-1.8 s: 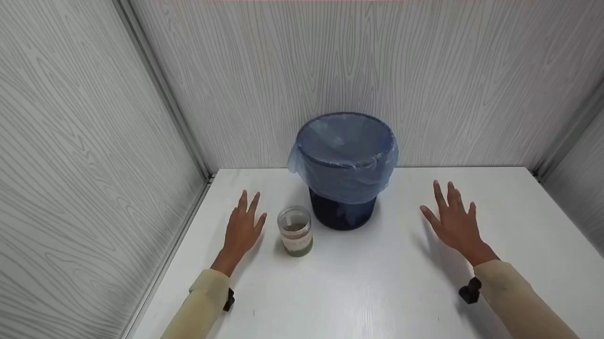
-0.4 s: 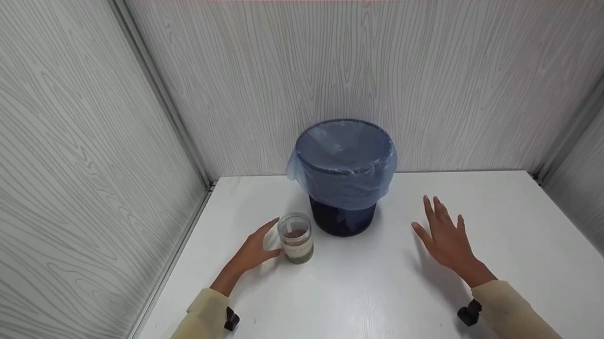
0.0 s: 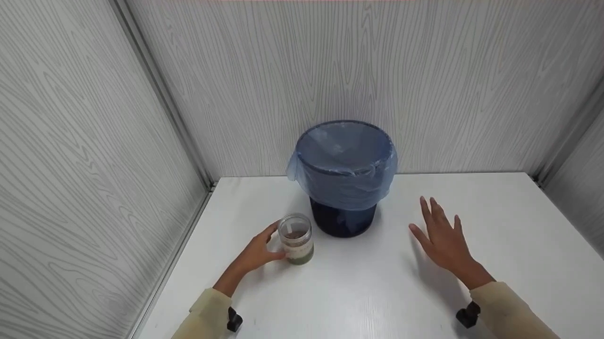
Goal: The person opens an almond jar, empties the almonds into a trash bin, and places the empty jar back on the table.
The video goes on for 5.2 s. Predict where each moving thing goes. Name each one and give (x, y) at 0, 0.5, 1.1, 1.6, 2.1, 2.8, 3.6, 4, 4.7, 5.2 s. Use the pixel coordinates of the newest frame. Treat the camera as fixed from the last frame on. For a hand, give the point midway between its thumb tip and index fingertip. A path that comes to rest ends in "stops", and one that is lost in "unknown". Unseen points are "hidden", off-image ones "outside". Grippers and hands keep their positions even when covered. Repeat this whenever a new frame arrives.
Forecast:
clear almond jar with label and lid: (296, 240) (297, 240) (296, 240) (296, 240) (298, 241) (306, 245) (313, 239) (319, 239) (331, 238) (332, 233)
left hand: (283, 232) (289, 231) (294, 230) (295, 233) (296, 232) (304, 232) (314, 234) (321, 234) (329, 235) (331, 228)

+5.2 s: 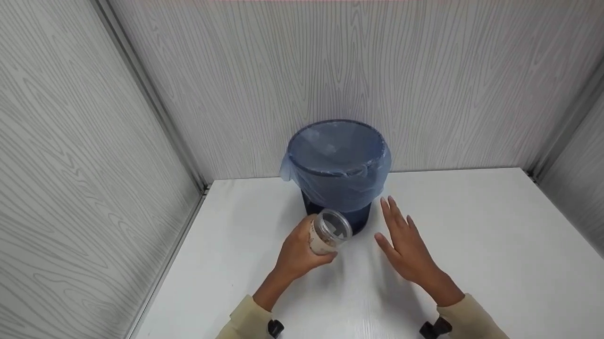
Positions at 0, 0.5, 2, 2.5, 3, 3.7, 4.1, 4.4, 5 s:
clear almond jar with label and lid: (327, 234) (331, 233) (340, 228) (342, 226) stops
left hand: (325, 230) (328, 228) (336, 222) (341, 219) stops
right hand: (374, 214) (370, 212) (354, 212) stops

